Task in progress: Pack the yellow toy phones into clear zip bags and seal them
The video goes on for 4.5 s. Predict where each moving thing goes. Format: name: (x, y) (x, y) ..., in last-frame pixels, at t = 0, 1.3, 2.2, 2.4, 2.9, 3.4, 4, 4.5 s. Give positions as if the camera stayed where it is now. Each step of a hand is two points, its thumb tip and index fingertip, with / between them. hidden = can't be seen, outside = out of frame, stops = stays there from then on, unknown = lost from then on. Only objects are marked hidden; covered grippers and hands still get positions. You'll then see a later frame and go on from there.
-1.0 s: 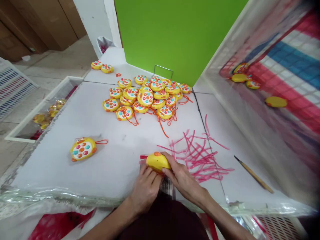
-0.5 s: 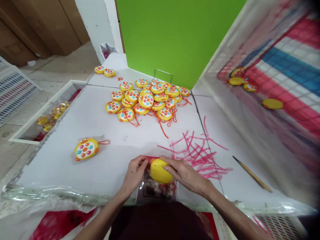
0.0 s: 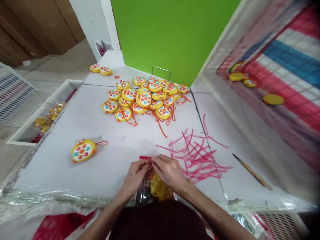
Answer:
yellow toy phone: (161, 187) (161, 180) (76, 104) (54, 83) hidden hidden hidden hidden
yellow toy phone: (159, 95) (159, 95) (159, 95) (158, 95) (164, 129) (163, 166) (157, 159) (158, 168)
clear plastic bag: (155, 187) (156, 182) (75, 104) (54, 83) hidden hidden hidden hidden
clear plastic bag: hidden hidden (160, 165) (160, 165) (160, 165) (162, 179) (161, 180) (154, 177)
left hand: (151, 164)/(156, 164) (144, 164)/(143, 164) unknown
right hand: (155, 163)/(151, 163) (172, 161)/(171, 163) (172, 109)/(167, 101) (162, 97)/(155, 93) (164, 132)/(168, 122) (166, 171)/(166, 160) (164, 165)/(160, 152) (166, 167)/(159, 158)

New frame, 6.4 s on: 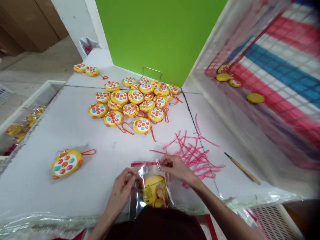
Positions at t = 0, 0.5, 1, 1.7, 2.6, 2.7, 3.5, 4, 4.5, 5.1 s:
yellow toy phone: (155, 191) (152, 194) outside hidden hidden hidden hidden hidden hidden hidden
yellow toy phone: (142, 125) (142, 125) (139, 126) (154, 148) (161, 170) (157, 162) (155, 191) (152, 197) (153, 193) (154, 192)
clear plastic bag: (151, 191) (148, 193) outside hidden hidden hidden hidden hidden hidden hidden
clear plastic bag: hidden hidden (149, 189) (149, 189) (153, 193) (154, 192) (149, 192) (148, 197) (147, 191) (149, 190)
left hand: (138, 175)/(137, 178) (136, 180)/(130, 185) (113, 175)/(114, 169) (148, 178)/(153, 175) (148, 177)/(153, 175) (149, 178)/(153, 177) (141, 168)/(144, 173) (142, 173)/(148, 170) (138, 173)/(141, 177) (138, 174)/(139, 176)
right hand: (162, 169)/(161, 167) (173, 174)/(166, 182) (144, 137)/(137, 120) (157, 153)/(155, 143) (168, 172)/(163, 158) (164, 167)/(163, 152) (158, 180)/(153, 181) (144, 173)/(141, 172) (189, 149)/(188, 150) (160, 172)/(160, 169)

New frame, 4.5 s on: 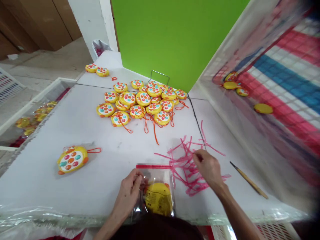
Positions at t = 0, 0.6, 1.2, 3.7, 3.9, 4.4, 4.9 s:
yellow toy phone: (169, 95) (169, 95) (169, 95) (169, 95) (167, 94) (166, 133) (153, 173)
left hand: (143, 176)/(145, 180) (143, 177)/(143, 179) (141, 180)/(137, 187) unknown
right hand: (195, 155)/(193, 156) (165, 177)/(164, 174) (174, 180)/(170, 182) (171, 102)/(175, 89) (167, 100)/(166, 90) (171, 139)/(163, 129) (218, 162)/(207, 161)

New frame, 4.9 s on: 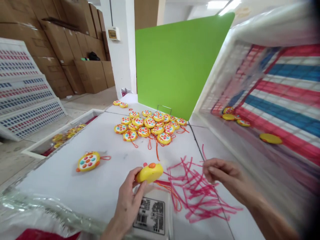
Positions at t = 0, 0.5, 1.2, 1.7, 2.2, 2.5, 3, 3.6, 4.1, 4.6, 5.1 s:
yellow toy phone: (150, 173) (152, 187) (156, 161) (161, 178) (166, 198) (154, 181) (159, 181) (156, 218) (154, 212) (154, 214) (154, 206)
clear plastic bag: (153, 211) (153, 211) (153, 211) (153, 212) (151, 217) (151, 217) (142, 215) (147, 214) (146, 209) (146, 211) (145, 203)
left hand: (144, 180)/(143, 170) (143, 193)/(150, 181) (149, 206)/(153, 197) (152, 195)/(156, 194) (152, 194)/(156, 195) (152, 196)/(155, 198) (138, 183)/(141, 184) (143, 185)/(149, 185) (143, 183)/(146, 183) (145, 184)/(151, 187) (141, 180)/(143, 178)
right hand: (204, 168)/(197, 169) (153, 194)/(151, 176) (160, 160)/(159, 160) (166, 179)/(165, 176) (173, 196)/(166, 188) (159, 183)/(157, 173) (164, 181)/(163, 171) (157, 195)/(162, 206) (153, 184)/(148, 182) (147, 180)/(145, 183) (211, 177)/(211, 179)

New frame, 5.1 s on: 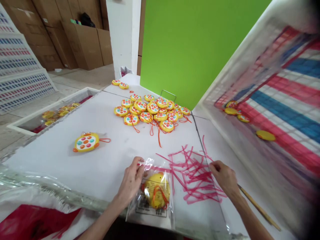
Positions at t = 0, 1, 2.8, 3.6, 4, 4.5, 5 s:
yellow toy phone: (158, 190) (156, 190) (97, 105) hidden hidden hidden hidden
clear plastic bag: (154, 190) (154, 192) (96, 106) hidden hidden hidden hidden
bunch of pink plastic strips: (194, 175) (194, 175) (194, 175) (194, 175) (194, 175) (206, 172) (208, 173)
left hand: (145, 165)/(146, 162) (144, 167)/(143, 167) (142, 175)/(143, 171) (153, 181)/(159, 176) (158, 178)/(156, 165) (189, 179)/(182, 159) (195, 189)/(187, 161)
right hand: (211, 166)/(210, 167) (166, 170)/(166, 170) (200, 175)/(201, 182) (208, 176)/(199, 165) (202, 159)/(202, 150) (192, 156)/(191, 146) (189, 152)/(185, 145)

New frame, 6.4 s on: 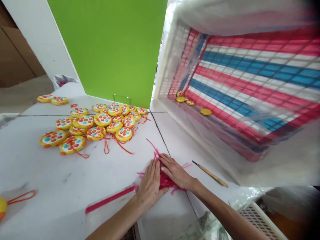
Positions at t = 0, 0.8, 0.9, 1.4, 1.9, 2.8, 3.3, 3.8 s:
bunch of pink plastic strips: (165, 177) (169, 179) (171, 179) (171, 182) (165, 172) (170, 164) (170, 165) (173, 160)
left hand: (166, 187)/(160, 162) (166, 185)/(166, 169) (166, 185)/(169, 172) (165, 188)/(168, 171) (157, 171)/(161, 173) (163, 163)/(157, 169) (152, 141)/(148, 148) (152, 149)/(149, 156)
right hand: (161, 168)/(157, 157) (168, 190)/(168, 164) (166, 192)/(163, 161) (170, 192)/(166, 173) (162, 171)/(161, 173) (166, 147)/(170, 155) (157, 153)/(153, 150) (164, 149)/(163, 156)

